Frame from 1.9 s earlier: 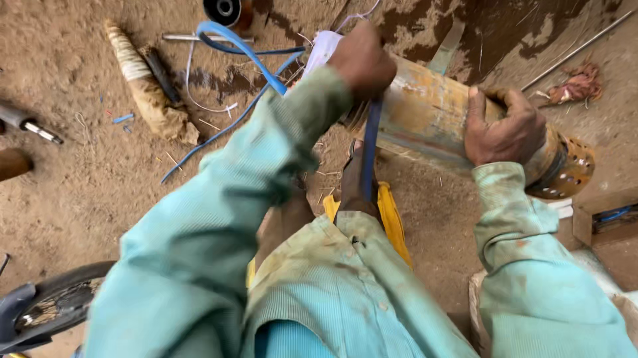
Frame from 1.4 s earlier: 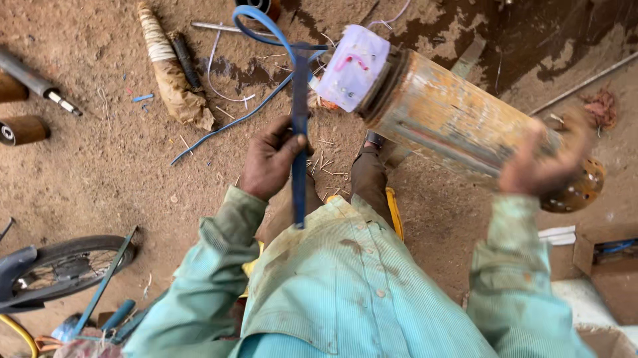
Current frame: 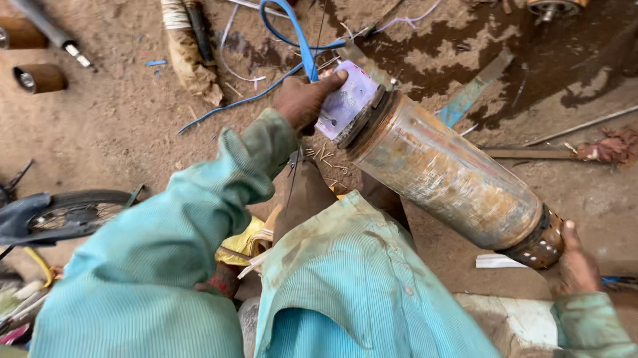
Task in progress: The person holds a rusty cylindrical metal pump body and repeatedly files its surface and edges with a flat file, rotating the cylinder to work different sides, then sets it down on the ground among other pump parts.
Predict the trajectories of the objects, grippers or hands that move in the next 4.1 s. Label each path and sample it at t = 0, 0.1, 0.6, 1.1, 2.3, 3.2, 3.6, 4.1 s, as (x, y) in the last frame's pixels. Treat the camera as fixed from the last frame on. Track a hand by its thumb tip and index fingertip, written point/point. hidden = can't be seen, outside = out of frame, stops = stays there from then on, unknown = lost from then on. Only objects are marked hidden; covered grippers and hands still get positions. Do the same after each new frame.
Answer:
rusty cylindrical pump body: (444, 177) (443, 174) (462, 154) (483, 169) (496, 175) (503, 172) (506, 173) (507, 163)
flat blue file blade: (307, 104) (297, 88) (317, 157) hidden (381, 150) (386, 153) (388, 155) hidden
left hand: (340, 77)/(323, 99) (324, 81)/(315, 96) (314, 182)/(312, 156) (372, 182)/(378, 136) (370, 170)/(387, 140) (356, 189)/(379, 172) (362, 190)/(366, 154) (358, 176)/(383, 166)
right hand: (578, 221)/(558, 219) (587, 228)/(588, 222) (502, 149)/(523, 152) (538, 164)/(560, 165) (553, 159)/(554, 164) (560, 168)/(560, 151) (561, 169)/(565, 153) (563, 162)/(564, 151)

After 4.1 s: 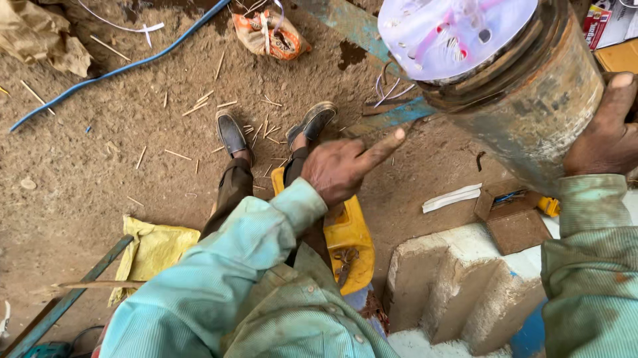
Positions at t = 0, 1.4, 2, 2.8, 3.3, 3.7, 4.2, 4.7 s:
rusty cylindrical pump body: (528, 99) (517, 99) (496, 110) (501, 102) (518, 71) (517, 67) (505, 97) (480, 110)
flat blue file blade: hidden (517, 94) (407, 109) (311, 194) (325, 186) (331, 171) (354, 1) outside
left hand: (381, 140)/(438, 117) (519, 91)/outside (468, 46)/(462, 27) (314, 209)/(306, 161) (326, 200)/(318, 148) (338, 186)/(319, 133) (413, 42)/(382, 19) (417, 1)/(386, 3)
right hand: (611, 87)/(590, 78) (573, 95)/(597, 89) (526, 78)/(532, 84) (495, 74)/(526, 22) (458, 125)/(464, 100) (467, 128)/(466, 97) (635, 188)/(613, 168) (577, 166)/(542, 146)

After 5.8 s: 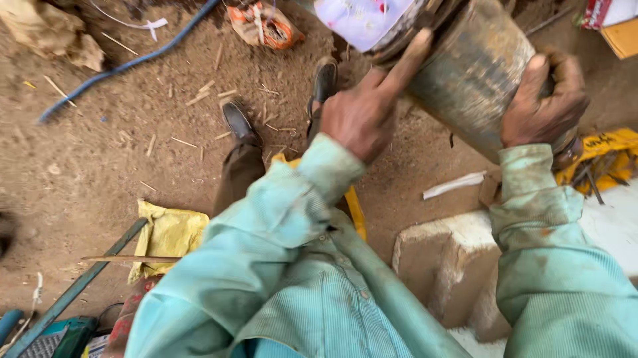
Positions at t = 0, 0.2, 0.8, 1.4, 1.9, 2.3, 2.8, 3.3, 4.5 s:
rusty cylindrical pump body: (474, 80) (474, 79) (474, 73) (461, 73) (454, 81) (452, 74) (489, 72) (492, 68) (484, 66)
flat blue file blade: (424, 45) (376, 85) (380, 94) (383, 104) (363, 89) (366, 108) (366, 158) (377, 174) (363, 194)
left hand: (369, 108)/(404, 54) (350, 122)/(378, 75) (378, 132)/(408, 86) (441, 11)/outside (383, 54)/(401, 21) (324, 160)/(353, 117) (367, 133)/(364, 111) (377, 133)/(375, 113) (372, 172)/(384, 129)
right hand: (537, 71)/(555, 60) (554, 61)/(547, 60) (551, 69)/(552, 64) (503, 68)/(515, 61) (482, 72)/(496, 64) (517, 74)/(534, 68) (571, 65)/(562, 57) (571, 60)/(566, 58) (558, 58)/(564, 64)

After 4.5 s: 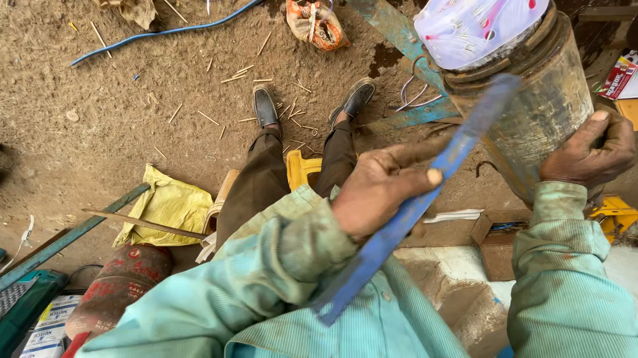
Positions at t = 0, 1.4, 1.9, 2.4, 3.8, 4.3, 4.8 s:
rusty cylindrical pump body: (526, 109) (512, 119) (521, 120) (497, 118) (519, 121) (524, 92) (533, 103)
flat blue file blade: (419, 199) hidden outside (341, 35) (397, 188) (409, 74) outside
left hand: (438, 180)/(449, 145) outside (507, 0)/(499, 3) (326, 54)/(331, 19) (374, 198)/(387, 173) (434, 85)/(429, 89) outside
right hand: (598, 117)/(600, 124) (534, 111)/(546, 108) (528, 108)/(545, 103) (540, 177)/(571, 185) (577, 76)/outside (500, 66)/(625, 26) (499, 168)/(540, 167)

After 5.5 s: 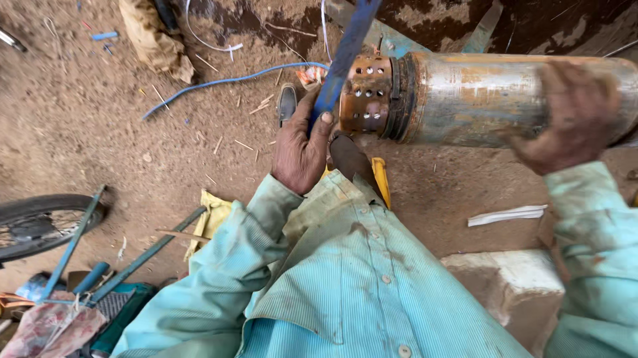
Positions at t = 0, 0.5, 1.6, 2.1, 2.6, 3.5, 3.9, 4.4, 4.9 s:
rusty cylindrical pump body: (508, 99) (509, 101) (505, 96) (495, 95) (483, 83) (478, 93) (483, 88) (496, 84) (487, 86)
flat blue file blade: (332, 89) (402, 136) (377, 153) (401, 134) (417, 125) (413, 132) (422, 127) (432, 118) (428, 148)
left hand: (327, 119)/(321, 95) (391, 143)/(385, 96) (375, 135)/(376, 97) (396, 160)/(399, 113) (403, 171)/(410, 119) (414, 177)/(408, 132) (408, 172)/(416, 129) (417, 164)/(420, 124) (421, 120)/(412, 79)
right hand: (501, 122)/(552, 72) (467, 110)/(505, 65) (443, 104)/(482, 61) (461, 98)/(499, 57) (489, 86)/(520, 44) (485, 87)/(515, 46) (502, 80)/(530, 38) (507, 74)/(539, 25) (481, 85)/(514, 44)

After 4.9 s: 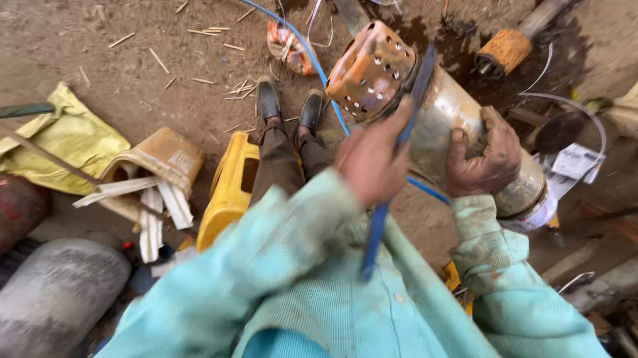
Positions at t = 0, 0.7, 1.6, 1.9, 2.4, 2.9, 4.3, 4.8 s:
rusty cylindrical pump body: (454, 134) (456, 148) (448, 144) (420, 128) (435, 151) (430, 153) (442, 134) (441, 135)
flat blue file blade: (398, 159) (392, 85) (292, 66) (284, 59) (298, 59) hidden (385, 101) (390, 121)
left hand: (407, 130)/(418, 89) (407, 90)/(403, 77) (317, 68)/(310, 60) (309, 55)/(306, 51) (311, 73)/(309, 77) (356, 40)/(325, 56) (380, 99)/(398, 65) (385, 114)/(400, 86)
right hand: (454, 130)/(485, 113) (425, 126)/(458, 110) (448, 182)/(481, 190) (455, 224)/(446, 222) (502, 208)/(489, 214) (514, 215)/(494, 206) (476, 121)/(480, 124) (467, 128)/(478, 129)

